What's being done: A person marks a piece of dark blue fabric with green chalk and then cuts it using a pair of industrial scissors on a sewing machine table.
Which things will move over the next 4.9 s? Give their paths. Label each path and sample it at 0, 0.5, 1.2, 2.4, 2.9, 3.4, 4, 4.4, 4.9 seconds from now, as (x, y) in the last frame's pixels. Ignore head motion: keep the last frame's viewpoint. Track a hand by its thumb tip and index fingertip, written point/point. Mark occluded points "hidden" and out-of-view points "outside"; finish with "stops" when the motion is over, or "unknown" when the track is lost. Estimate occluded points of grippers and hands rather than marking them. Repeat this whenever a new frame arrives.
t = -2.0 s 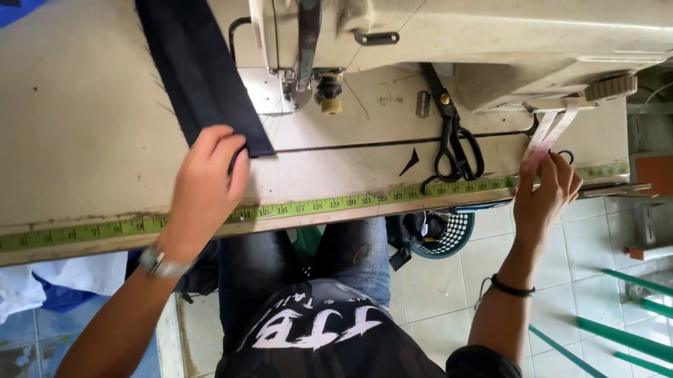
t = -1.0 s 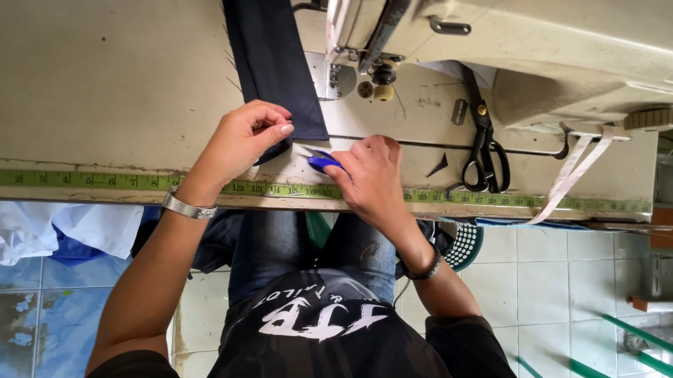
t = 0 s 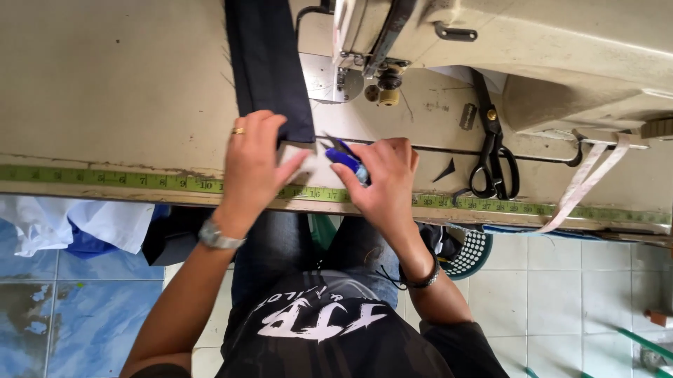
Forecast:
dark blue fabric piece: (265, 47) (232, 59) (232, 65) (197, 88) (194, 68) (142, 52) (163, 173) (191, 175) (193, 168)
blue thread snips: (345, 160) (300, 181) (265, 184) (390, 150) (429, 166) (279, 193) (367, 188) (410, 179) (469, 177)
left hand: (304, 150)/(283, 125) (233, 125)/(230, 115) (211, 127)/(232, 131) (119, 199)/(124, 177) (71, 184)/(67, 165) (30, 211)/outside (249, 178)/(266, 153) (334, 160)/(328, 152) (342, 167)/(338, 166)
right hand: (333, 169)/(349, 154) (300, 181)/(317, 170) (279, 189)/(297, 176) (393, 146)/(409, 137) (427, 161)/(439, 153) (296, 181)/(300, 152) (354, 198)/(367, 172) (385, 181)/(400, 170) (364, 180)/(372, 184)

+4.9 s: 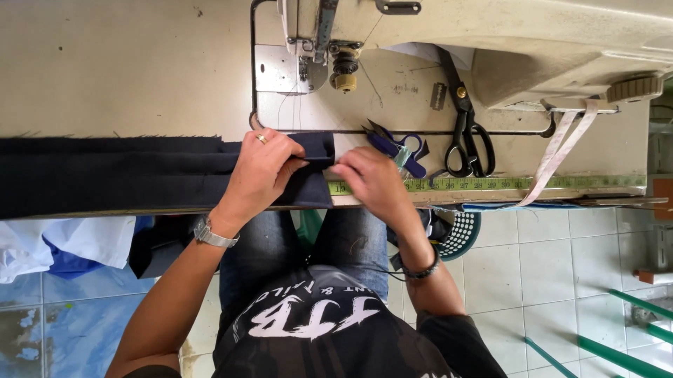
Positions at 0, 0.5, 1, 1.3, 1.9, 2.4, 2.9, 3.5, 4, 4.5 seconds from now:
dark blue fabric piece: (142, 175) (166, 172) (171, 173) (182, 168) (204, 172) (207, 170) (221, 133) (239, 113) (264, 98) (264, 98)
blue thread snips: (397, 153) (397, 153) (388, 168) (367, 160) (404, 121) (415, 123) stops
white paper sheet: (426, 53) (426, 53) (426, 53) (426, 53) (426, 53) (360, 54) hidden hidden hidden hidden
left hand: (306, 159)/(302, 159) (343, 164)/(344, 163) (328, 143)/(322, 147) (332, 137)/(326, 142) (409, 235)/(405, 232) (217, 154)/(176, 126) (292, 166)/(268, 123) (297, 146)/(280, 110) (296, 139)/(280, 105) (301, 142)/(287, 109)
right hand: (329, 170)/(339, 174) (361, 163)/(369, 169) (365, 178)/(375, 154) (351, 167)/(354, 147) (400, 132)/(413, 106) (358, 60)/(366, 51) (403, 153)/(409, 116) (445, 78)/(442, 54) (446, 57)/(436, 37) (446, 131)/(450, 110)

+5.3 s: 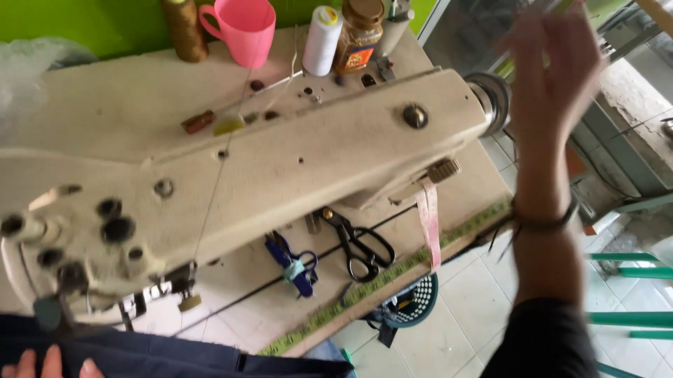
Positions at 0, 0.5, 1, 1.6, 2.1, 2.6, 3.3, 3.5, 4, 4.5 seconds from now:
dark blue fabric piece: (137, 359) (104, 362) (69, 365) outside outside outside outside outside outside outside
green chalk: hidden hidden hidden outside outside outside outside (19, 377) outside outside
right hand: (533, 22)/(520, 35) (400, 26)/(397, 14) (225, 82)/(218, 71) outside outside (11, 366)/outside outside (48, 376)/outside outside outside

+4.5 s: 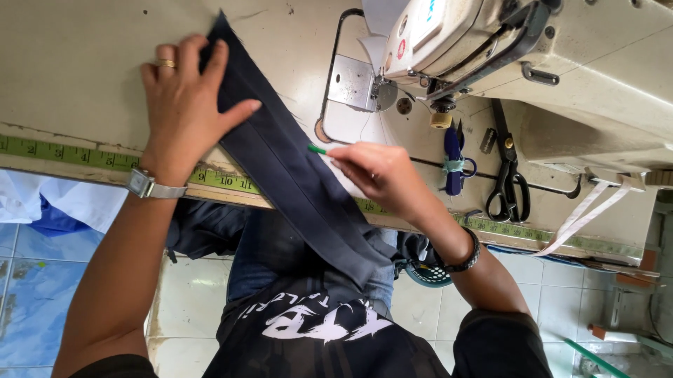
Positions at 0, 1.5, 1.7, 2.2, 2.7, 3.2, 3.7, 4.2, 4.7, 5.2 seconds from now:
dark blue fabric piece: (276, 152) (239, 141) (239, 141) (242, 140) (242, 129) (237, 120) (246, 111) (262, 120) (267, 125) (271, 111)
green chalk: (318, 150) (285, 128) (262, 117) (309, 215) (292, 130) (330, 192) (372, 204) (358, 194) (383, 231) (416, 203)
left hand: (257, 103)/(219, 44) (279, 168)/(244, 86) (282, 170)/(243, 86) (279, 160)/(239, 74) (297, 170)/(249, 85) (300, 170)/(250, 83) (293, 164)/(283, 126) (349, 196)/(302, 135) (351, 204)/(302, 135) (356, 172)/(332, 138)
right hand: (334, 168)/(329, 158) (296, 138)/(293, 131) (272, 125)/(270, 119) (320, 225)/(323, 223) (302, 143)/(299, 135) (338, 210)/(336, 203) (384, 218)/(373, 211) (366, 211)/(362, 201) (391, 250)/(388, 241) (426, 219)/(417, 210)

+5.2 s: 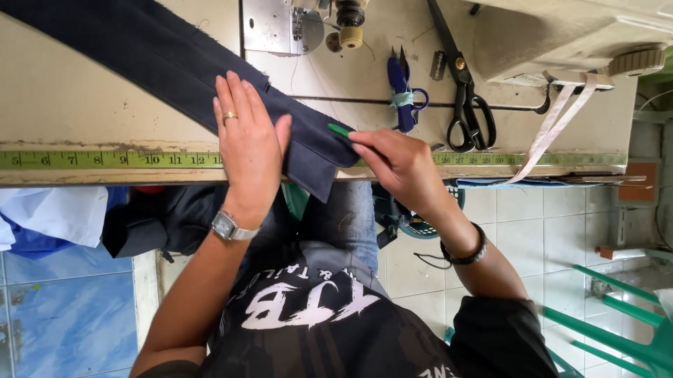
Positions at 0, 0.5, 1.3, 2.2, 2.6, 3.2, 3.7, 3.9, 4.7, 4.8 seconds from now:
dark blue fabric piece: (168, 63) (164, 63) (175, 61) (145, 56) (163, 62) (169, 82) (159, 72) (158, 70) (156, 73) (153, 74)
green chalk: (340, 131) (298, 107) (364, 153) (462, 18) stops
large black scissors: (465, 87) (465, 87) (465, 87) (465, 87) (463, 90) (450, 220) (422, 212) (421, 208) (423, 200) (425, 201)
left hand: (289, 118)/(247, 83) (318, 134)/(244, 75) (325, 133)/(244, 77) (158, 129)/(153, 99) (322, 125)/(323, 108) (281, 129)/(242, 93) (282, 125)/(243, 81) (282, 126)/(242, 82) (284, 136)/(244, 92) (285, 138)/(245, 93)
right hand: (358, 148)/(346, 140) (315, 123)/(305, 114) (380, 171)/(374, 161) (375, 109)/(373, 109) (461, 137)/(479, 114) (450, 252)/(451, 262) (428, 238)/(443, 244) (421, 231)/(437, 236) (429, 227)/(440, 231) (432, 226)/(436, 227)

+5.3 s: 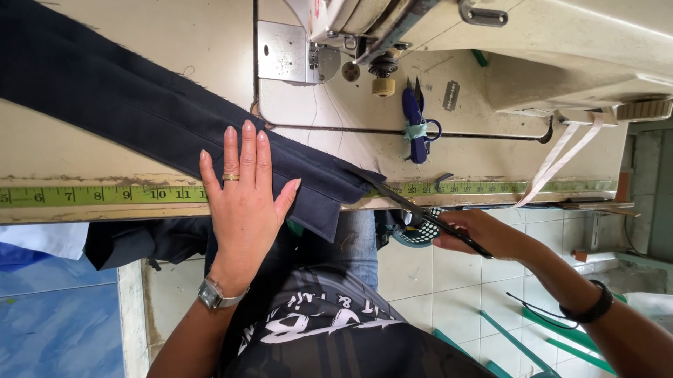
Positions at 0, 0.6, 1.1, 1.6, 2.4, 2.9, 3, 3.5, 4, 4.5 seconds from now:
dark blue fabric piece: (153, 113) (136, 105) (141, 105) (140, 106) (142, 106) (138, 96) (143, 98) (170, 106) (171, 104) (163, 104)
large black scissors: (429, 217) (420, 208) (407, 204) (394, 199) (384, 206) (386, 211) (389, 215) (386, 219) (375, 212) (360, 201)
left hand: (300, 176)/(261, 132) (297, 176)/(258, 132) (297, 176)/(258, 132) (297, 176)/(258, 132) (315, 191)/(280, 151) (287, 178)/(272, 141) (286, 156)/(229, 113) (317, 179)/(259, 132) (318, 181)/(259, 134) (316, 184)/(258, 137)
right hand: (437, 240)/(431, 234) (430, 235)/(433, 232) (415, 231)/(412, 223) (402, 227)/(403, 222) (391, 233)/(400, 235) (394, 237)/(400, 241) (398, 244)/(404, 246) (396, 251)/(405, 250) (382, 243)/(388, 243) (365, 231)/(370, 236)

